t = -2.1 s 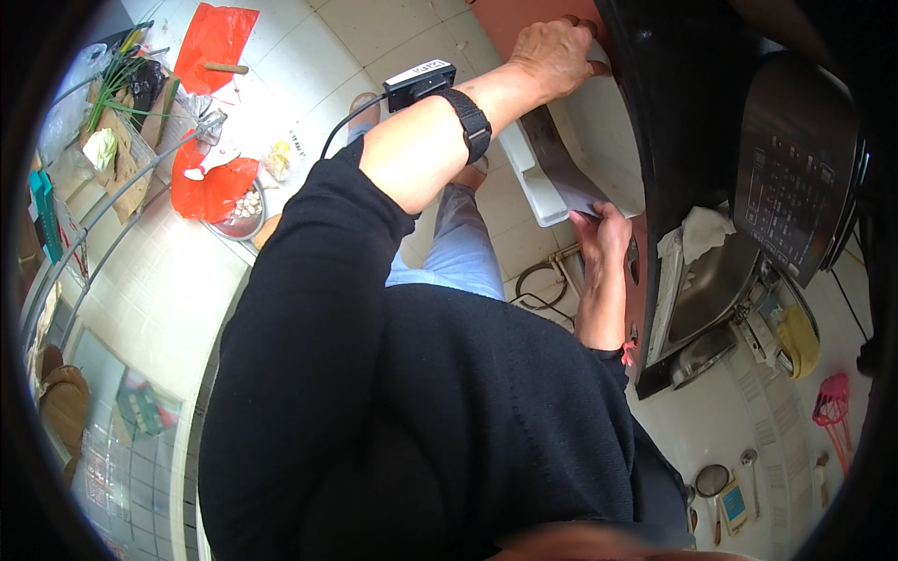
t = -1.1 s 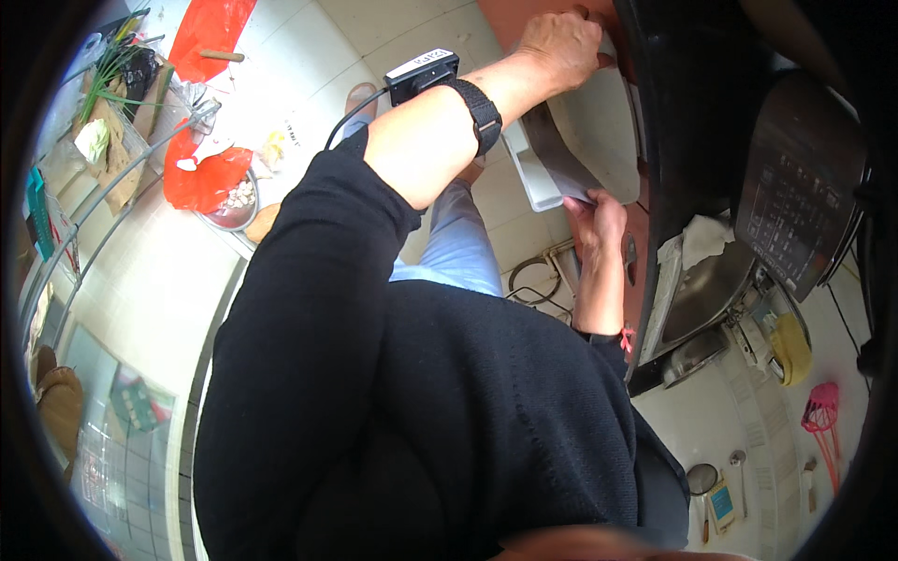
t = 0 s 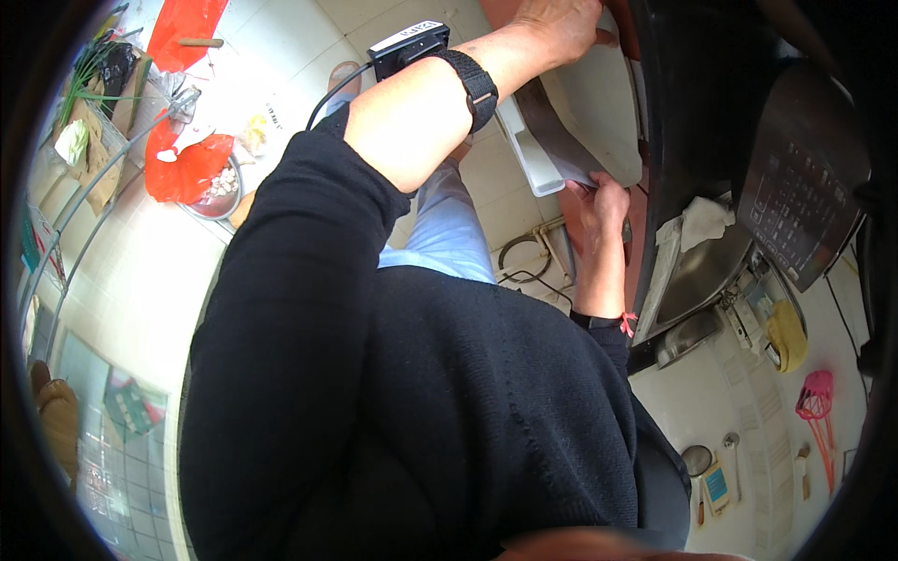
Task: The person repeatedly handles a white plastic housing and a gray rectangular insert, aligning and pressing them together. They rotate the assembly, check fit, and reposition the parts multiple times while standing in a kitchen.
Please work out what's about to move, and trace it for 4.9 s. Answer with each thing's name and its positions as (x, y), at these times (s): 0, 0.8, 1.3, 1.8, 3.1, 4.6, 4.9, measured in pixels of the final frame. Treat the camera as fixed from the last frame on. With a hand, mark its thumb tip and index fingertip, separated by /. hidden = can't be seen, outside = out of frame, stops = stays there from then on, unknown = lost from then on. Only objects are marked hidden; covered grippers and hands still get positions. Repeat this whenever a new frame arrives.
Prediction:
white plastic bin housing: (568, 109) (569, 107) (574, 113) (571, 112) (576, 120) (549, 113) (544, 105)
left hand: (608, 34)/(596, 1) (608, 41)/(593, 9) (606, 39)/(587, 9) (609, 45)/(592, 19) (607, 46)/(591, 34) (570, 36)/(544, 5) (564, 22)/outside
right hand: (594, 173)/(591, 162) (594, 165)/(591, 155) (603, 181)/(601, 173) (599, 173)/(598, 162) (600, 178)/(599, 169) (597, 183)/(617, 159) (596, 173)/(612, 146)

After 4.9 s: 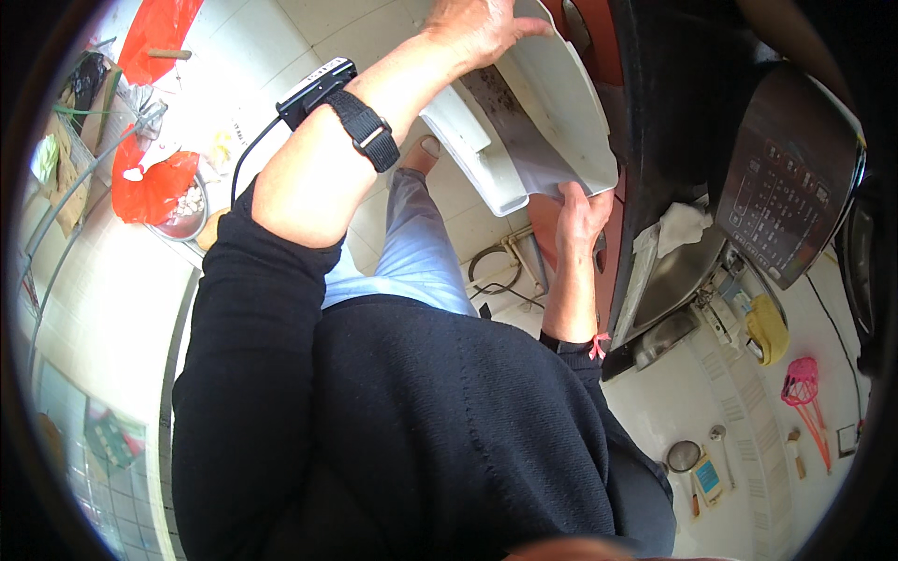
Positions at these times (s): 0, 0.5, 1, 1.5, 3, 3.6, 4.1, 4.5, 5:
white plastic bin housing: (516, 115) (550, 142) (543, 136) (540, 127) (530, 113) (517, 114) (443, 138) (424, 133) (397, 137)
left hand: (539, 29)/outside (591, 69)/(573, 28) (581, 64)/(559, 15) (574, 64)/(552, 24) (484, 102)/(431, 55) (449, 117)/(444, 101) (369, 153)/(376, 134) (357, 161)/(357, 127) (334, 171)/(327, 135)
right hand: (570, 183)/(586, 155) (575, 201)/(582, 185) (571, 193)/(576, 182) (566, 189)/(566, 179) (572, 176)/(570, 165) (557, 181)/(557, 174) (494, 195)/(503, 175) (544, 149)/(530, 153) (604, 128)/(597, 125)

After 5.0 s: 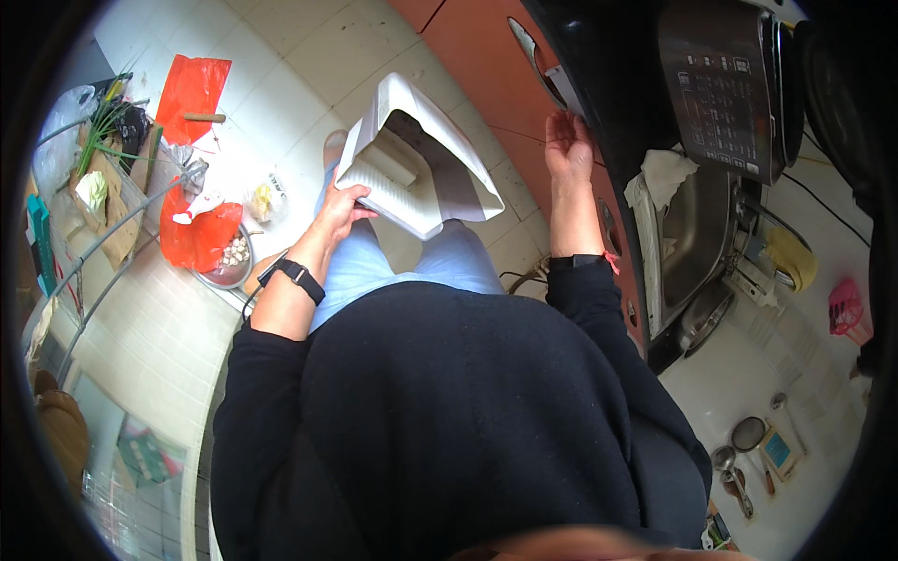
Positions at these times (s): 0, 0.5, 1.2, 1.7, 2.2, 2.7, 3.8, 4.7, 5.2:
white plastic bin housing: (415, 158) (407, 164) (399, 159) (396, 153) (395, 150) (394, 153) (397, 151) (391, 145) (415, 155)
gray rectangular bracket insert: (565, 91) (567, 95) (566, 88) (563, 80) (564, 81) (564, 83) (566, 92) (487, 139) (478, 138)
left hand: (367, 190)/(359, 165) (359, 195)/(353, 171) (349, 188)/(343, 166) (345, 181)/(340, 161) (344, 180)/(338, 158) (343, 182)/(337, 160) (346, 178)/(340, 158) (339, 168)/(334, 146) (359, 170)/(356, 148)
right hand: (579, 115)/(573, 115) (594, 111)/(564, 104) (593, 109)/(570, 102) (577, 107)/(567, 99) (586, 95)/(574, 85) (589, 98)/(577, 85) (601, 129)/(575, 116) (471, 152)/(477, 120) (471, 130)/(481, 123)

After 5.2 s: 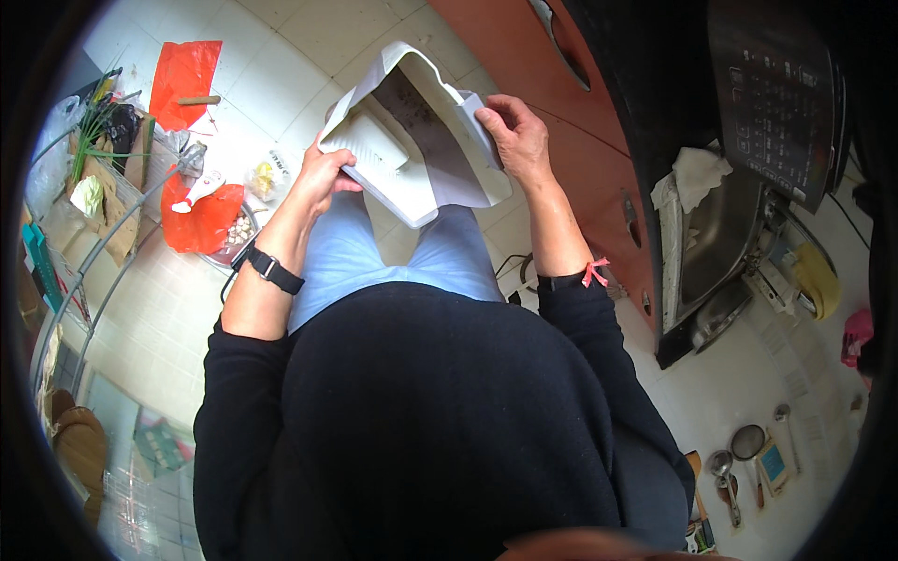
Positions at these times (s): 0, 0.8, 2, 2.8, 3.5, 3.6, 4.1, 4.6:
white plastic bin housing: (414, 137) (428, 115) (499, 77) (486, 85) (469, 64) (469, 65) (462, 58) (457, 55)
gray rectangular bracket insert: (480, 129) (524, 143) (601, 99) (574, 107) (565, 73) (563, 73) (558, 69) (548, 67)
left hand: (351, 158)/(349, 132) (376, 135)/(383, 132) (428, 83)/(423, 69) (424, 106)/(424, 92) (406, 67)/(410, 69) (404, 67)/(408, 68) (393, 61)/(398, 64) (376, 59)/(382, 66)
right hand: (475, 112)/(489, 102) (511, 172)/(528, 128) (576, 109)/(607, 108) (561, 120)/(596, 114) (552, 87)/(577, 79) (552, 86)/(575, 77) (560, 83)/(571, 78) (554, 79)/(564, 76)

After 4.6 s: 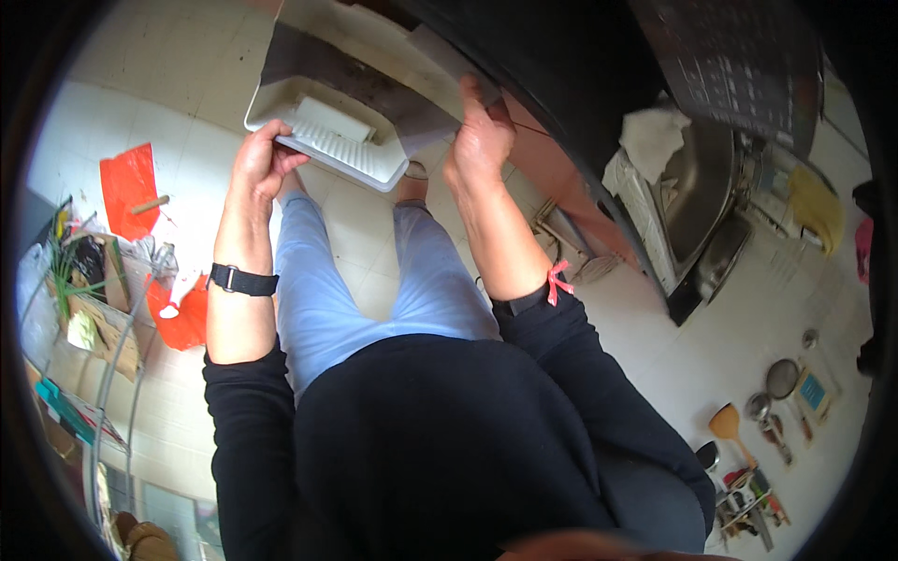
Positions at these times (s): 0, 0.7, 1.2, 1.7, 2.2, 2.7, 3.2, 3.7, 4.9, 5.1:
white plastic bin housing: (358, 91) (339, 91) (299, 96) (282, 108) (272, 113) (304, 129) (355, 141) (358, 132) (376, 143) (378, 149)
gray rectangular bracket insert: (456, 67) (445, 79) (437, 68) (451, 34) (444, 27) (446, 41) (473, 54) (496, 55) (445, 102) (442, 107)
left hand: (282, 124)/(292, 128) (264, 117)/(270, 123) (245, 132)/(249, 136) (238, 140)/(241, 141) (234, 142)/(239, 142) (253, 158)/(257, 163) (280, 169)/(290, 170) (290, 170)/(295, 163) (300, 182)/(293, 160) (304, 186)/(298, 165)
right hand: (466, 79)/(478, 70) (459, 90)/(465, 85) (465, 72)/(460, 68) (465, 48)/(468, 40) (459, 44)/(456, 37) (464, 59)/(465, 53) (488, 76)/(478, 77) (518, 79)/(512, 72) (477, 138)/(476, 147) (473, 154)/(493, 159)

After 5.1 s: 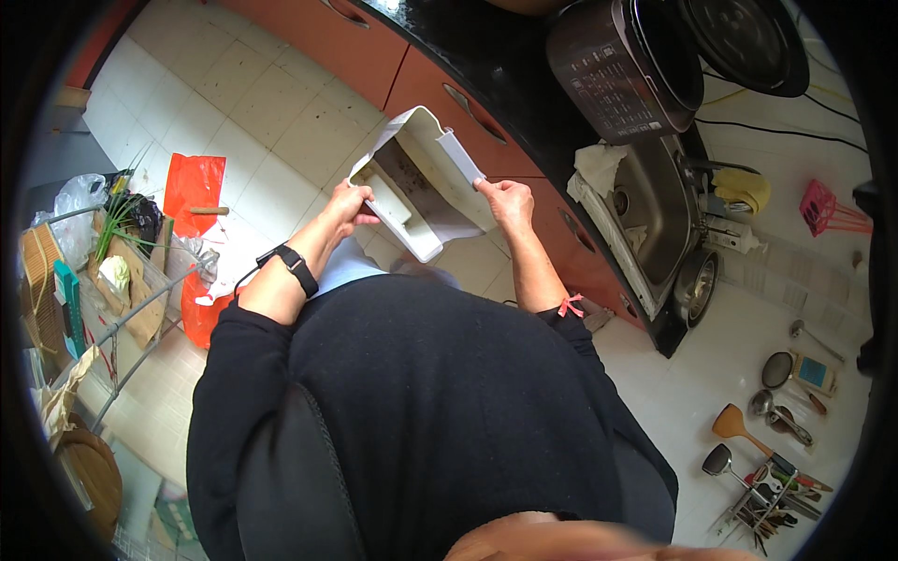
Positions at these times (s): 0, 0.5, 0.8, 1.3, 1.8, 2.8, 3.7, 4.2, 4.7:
white plastic bin housing: (421, 184) (429, 182) (432, 178) (423, 196) (415, 197) (422, 193) (412, 199) (415, 191) (402, 193)
gray rectangular bracket insert: (462, 157) (475, 154) (478, 150) (435, 172) (430, 176) (432, 189) (425, 190) (407, 195) (403, 195)
left hand: (371, 195)/(368, 185) (380, 195)/(376, 186) (380, 190)/(377, 181) (386, 176)/(372, 166) (426, 168)/(429, 175) (424, 185)/(432, 187) (416, 207)/(428, 198) (404, 212)/(411, 209) (398, 206)/(406, 204)
right hand: (477, 184)/(490, 193) (474, 178)/(508, 160) (489, 210)/(498, 191) (479, 227)/(480, 201) (463, 234)/(467, 210) (471, 230)/(475, 206) (460, 234)/(462, 211) (459, 233)/(463, 210) (452, 239)/(453, 214)

